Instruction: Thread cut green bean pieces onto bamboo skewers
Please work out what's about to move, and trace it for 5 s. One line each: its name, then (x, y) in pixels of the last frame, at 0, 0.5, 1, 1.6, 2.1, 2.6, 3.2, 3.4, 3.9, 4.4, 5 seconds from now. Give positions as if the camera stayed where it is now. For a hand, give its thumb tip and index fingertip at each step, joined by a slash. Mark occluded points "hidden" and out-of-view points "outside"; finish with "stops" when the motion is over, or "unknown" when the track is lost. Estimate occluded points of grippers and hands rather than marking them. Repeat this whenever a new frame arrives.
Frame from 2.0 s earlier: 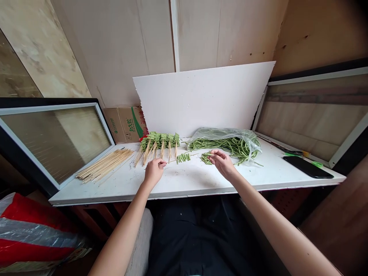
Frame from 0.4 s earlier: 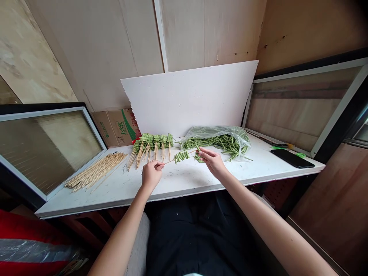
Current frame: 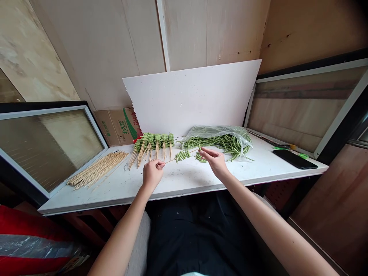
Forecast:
bamboo skewer with green bean pieces: (181, 156) (174, 155) (161, 148) (159, 146) (178, 150) (180, 151) (182, 154) (181, 154) (181, 154) (182, 153) (182, 148)
left hand: (161, 166)/(165, 166) (156, 164)/(159, 164) (149, 161)/(150, 161) (148, 158)/(150, 158) (158, 159)/(160, 159) (159, 158)/(161, 159) stops
right hand: (201, 152)/(200, 149) (203, 150)/(202, 152) (183, 160)/(181, 158) (175, 152)/(175, 154) (203, 148)/(200, 147) (207, 146)/(204, 144) (206, 146)/(202, 145) (205, 146)/(201, 145) (205, 147)/(201, 145) (204, 146)/(201, 146) (209, 141)/(204, 142)

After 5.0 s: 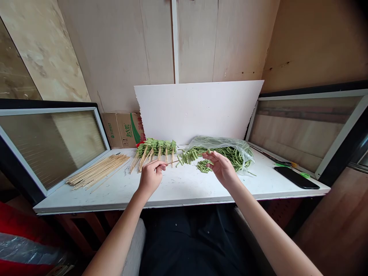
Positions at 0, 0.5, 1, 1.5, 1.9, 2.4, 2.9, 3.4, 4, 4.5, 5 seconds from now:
bamboo skewer with green bean pieces: (186, 157) (186, 159) (188, 158) (189, 160) (189, 160) (189, 158) (192, 164) (191, 157) (193, 159) (188, 154) (185, 153)
short cut green bean piece: hidden hidden hidden hidden hidden hidden hidden hidden hidden (191, 161) (212, 150)
left hand: (161, 165)/(167, 167) (161, 166)/(167, 167) (162, 169)/(170, 170) (162, 171)/(171, 171) (161, 171)/(172, 169) (161, 170)/(171, 168) (165, 173)/(175, 171) (168, 170)/(175, 170) (174, 169)/(178, 171) (170, 166)/(174, 170) (165, 163)/(168, 165)
right hand: (213, 152)/(208, 153) (210, 155)/(210, 153) (209, 156)/(208, 154) (203, 159)/(203, 161) (204, 158)/(203, 160) (204, 158)/(203, 158) (208, 157)/(206, 160) (205, 156)/(204, 155) (191, 166)/(191, 167) (192, 165)/(191, 164) (211, 155)/(211, 151)

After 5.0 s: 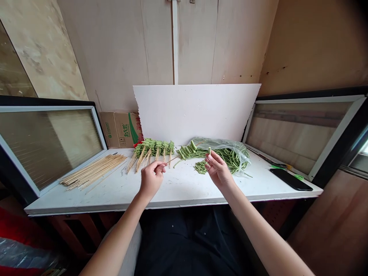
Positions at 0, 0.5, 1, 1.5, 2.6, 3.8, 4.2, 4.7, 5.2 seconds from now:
bamboo skewer with green bean pieces: (183, 153) (189, 157) (189, 158) (189, 158) (188, 159) (187, 160) (186, 160) (187, 161) (188, 164)
left hand: (163, 164)/(166, 166) (166, 166)/(170, 168) (165, 167)/(170, 169) (165, 167)/(170, 169) (160, 170)/(168, 170) (155, 173)/(166, 169) (154, 172)/(165, 169) (157, 171)/(165, 172) (160, 173)/(167, 175)
right hand: (209, 156)/(209, 152) (215, 152)/(211, 151) (214, 153)/(210, 151) (213, 153)/(209, 152) (210, 156)/(210, 155) (207, 156)/(205, 158) (206, 157)/(204, 159) (205, 159)/(204, 160) (205, 161)/(206, 161)

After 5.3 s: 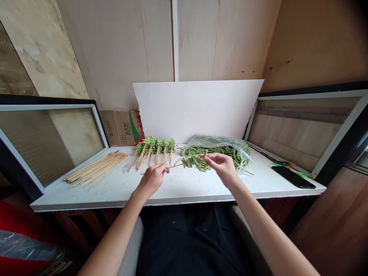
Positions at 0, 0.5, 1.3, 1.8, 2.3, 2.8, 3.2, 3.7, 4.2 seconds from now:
bamboo skewer with green bean pieces: (189, 162) (188, 160) (189, 164) (188, 165) (188, 163) (188, 163) (188, 164) (187, 164) (180, 168)
short cut green bean piece: (206, 154) (201, 156) (201, 159) (200, 160) (202, 160) (200, 160) (200, 160) (199, 162) hidden
left hand: (161, 171)/(168, 173) (162, 169)/(168, 173) (162, 172)/(168, 175) (162, 171)/(169, 173) (162, 170)/(168, 173) (164, 168)/(168, 172) (163, 168)/(168, 172) (162, 166)/(166, 171) (158, 170)/(159, 174)
right hand: (203, 159)/(205, 160) (201, 159)/(201, 160) (203, 157)/(201, 158) (201, 158)/(200, 159) (204, 155)/(200, 159) (197, 163)/(198, 164) (197, 164)/(198, 166) (197, 172)/(196, 156) (215, 171)/(214, 164)

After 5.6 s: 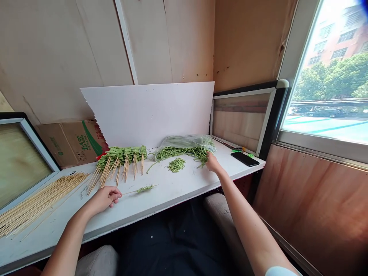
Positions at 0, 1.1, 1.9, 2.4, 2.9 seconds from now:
left hand: (125, 195)/(120, 199) (129, 196)/(126, 199) (129, 195)/(128, 200) stops

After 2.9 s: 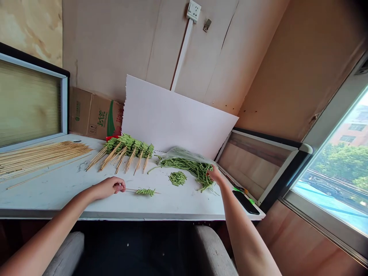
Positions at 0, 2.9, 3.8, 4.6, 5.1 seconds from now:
bamboo skewer with green bean pieces: (143, 192) (143, 188) (141, 188) (136, 184) (132, 184)
long whole green bean: hidden hidden (191, 160) (199, 139) (191, 123)
left hand: (124, 188)/(123, 191) (124, 185)/(124, 191) (125, 186)/(123, 190) (119, 182)/(118, 186) (115, 180)/(114, 184)
right hand: (207, 171)/(208, 165) (192, 160)/(193, 161) (191, 160)/(192, 161) (208, 138)/(210, 138) unknown

